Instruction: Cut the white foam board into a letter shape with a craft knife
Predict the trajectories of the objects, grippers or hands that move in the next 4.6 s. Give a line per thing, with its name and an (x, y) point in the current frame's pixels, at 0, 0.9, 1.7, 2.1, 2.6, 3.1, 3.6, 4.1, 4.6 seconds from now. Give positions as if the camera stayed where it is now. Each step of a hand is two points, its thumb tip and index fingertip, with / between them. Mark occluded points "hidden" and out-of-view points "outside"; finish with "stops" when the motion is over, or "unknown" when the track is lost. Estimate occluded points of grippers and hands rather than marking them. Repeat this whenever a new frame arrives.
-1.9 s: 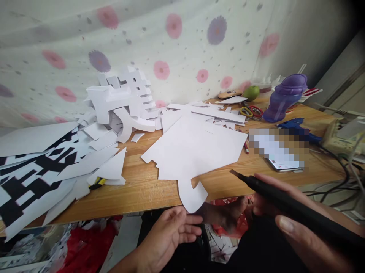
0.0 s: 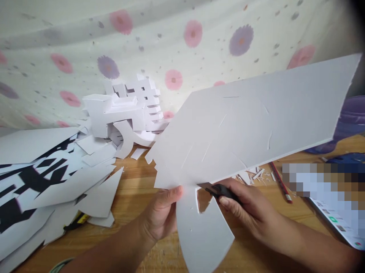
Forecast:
large white foam board with a curved hook: (234, 135) (239, 135) (236, 134) (235, 134) (235, 133) (238, 135) (245, 135) (240, 135) (249, 139)
black craft knife: (227, 194) (223, 200) (225, 194) (217, 199) (220, 200) (216, 200) (221, 204) (227, 213) (218, 208)
left hand: (189, 190)/(191, 200) (183, 193)/(198, 209) (183, 195)/(197, 205) (181, 195)/(195, 208) (179, 193)/(194, 210) (178, 194)/(191, 220) (182, 199)/(193, 223) (181, 198)/(194, 207) (190, 206)/(205, 201)
right hand: (221, 198)/(209, 196) (214, 205)/(208, 205) (218, 202)/(210, 200) (209, 204)/(203, 203) (214, 209)/(206, 211) (210, 209)/(204, 209) (216, 215)/(206, 214) (222, 231)/(203, 202) (216, 215)/(205, 210)

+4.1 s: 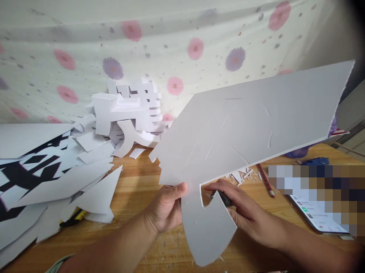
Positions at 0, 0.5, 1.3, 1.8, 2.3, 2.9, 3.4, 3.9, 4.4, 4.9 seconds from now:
large white foam board with a curved hook: (236, 135) (243, 139) (243, 138) (242, 138) (243, 137) (248, 138) (246, 136) (242, 136) (234, 134) (210, 137)
black craft knife: (225, 198) (216, 197) (217, 197) (215, 198) (216, 199) (217, 204) (217, 202) (217, 198) (220, 192) (252, 188)
left hand: (188, 184)/(198, 193) (196, 191)/(207, 188) (195, 192)/(207, 179) (195, 192)/(206, 191) (197, 195)/(211, 181) (193, 193)/(203, 200) (197, 195)/(207, 195) (198, 196)/(207, 172) (197, 193)/(206, 189) (194, 185)/(200, 178)
right hand: (221, 212)/(204, 191) (214, 204)/(205, 200) (213, 204)/(205, 195) (214, 204)/(205, 197) (213, 206)/(203, 192) (213, 212)/(206, 206) (214, 205)/(205, 206) (212, 207)/(201, 193) (218, 199)/(216, 201) (239, 191)/(236, 188)

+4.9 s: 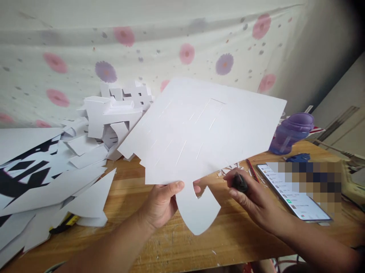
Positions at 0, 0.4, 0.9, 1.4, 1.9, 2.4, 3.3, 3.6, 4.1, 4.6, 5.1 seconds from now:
large white foam board with a curved hook: (201, 136) (196, 131) (204, 185) (194, 193) (187, 184) (189, 186) (187, 180) (188, 177) (190, 177) (189, 180) (192, 183)
black craft knife: (240, 183) (279, 180) (323, 182) (291, 201) (276, 195) (275, 182) (257, 202) (257, 199) (251, 199) (244, 199) (248, 205)
left hand: (186, 183)/(192, 176) (187, 180)/(191, 177) (166, 242)/(170, 234) (165, 237)/(160, 224) (159, 230)/(143, 246) (165, 233)/(156, 243) (194, 230)/(198, 216) (197, 219)/(203, 211) (180, 195)/(183, 193) (159, 167)/(157, 158) (160, 172)/(158, 160)
right hand: (229, 187)/(226, 184) (269, 172)/(261, 166) (304, 155)/(300, 154) (263, 181)/(264, 176) (251, 176)/(254, 176) (258, 170)/(255, 171) (245, 198)/(236, 192) (249, 197)/(236, 189) (238, 189)/(231, 197) (231, 190)/(226, 199) (231, 192)/(238, 209)

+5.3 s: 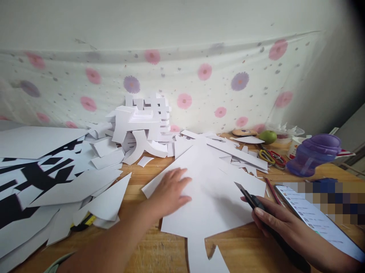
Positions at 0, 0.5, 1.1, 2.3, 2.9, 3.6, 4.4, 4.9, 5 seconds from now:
large white foam board with a curved hook: (205, 193) (204, 192) (203, 190) (203, 183) stops
black craft knife: (270, 225) (276, 223) (316, 207) (288, 234) (286, 239) (287, 240) (285, 247) (292, 257) (295, 260)
left hand: (188, 200)/(190, 182) (203, 240)/(209, 213) (203, 240)/(211, 212) (203, 241)/(214, 220) (203, 240)/(214, 220) (203, 241)/(214, 220) (212, 249)/(219, 218) stops
right hand: (252, 210)/(248, 215) (269, 209)/(252, 192) (297, 204)/(284, 189) (242, 218)/(235, 206) (242, 220)/(234, 207) (242, 221)/(234, 207) (244, 224)/(233, 210) (250, 231)/(236, 215) (252, 232)/(237, 217)

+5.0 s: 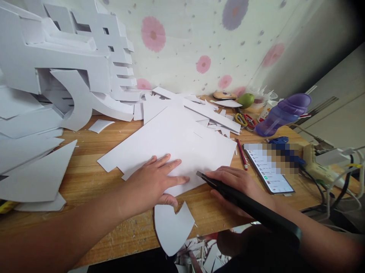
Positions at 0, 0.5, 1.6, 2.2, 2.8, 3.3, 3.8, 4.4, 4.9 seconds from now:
black craft knife: (250, 206) (257, 212) (266, 214) (245, 195) (246, 196) (244, 200) (254, 214) (256, 223) (222, 213)
left hand: (178, 205)/(188, 179) (178, 206)/(187, 179) (175, 197)/(188, 180) (177, 196)/(189, 180) (177, 195)/(189, 180) (177, 192)/(189, 176) (177, 193)/(187, 176) (175, 193)/(187, 177) (170, 195)/(187, 177)
right hand: (217, 189)/(205, 177) (220, 193)/(208, 181) (223, 196)/(213, 184) (209, 180)/(202, 169) (210, 181)/(202, 170) (211, 184)/(201, 175) (218, 193)/(207, 183) (223, 202)/(211, 190) (217, 206)/(206, 198)

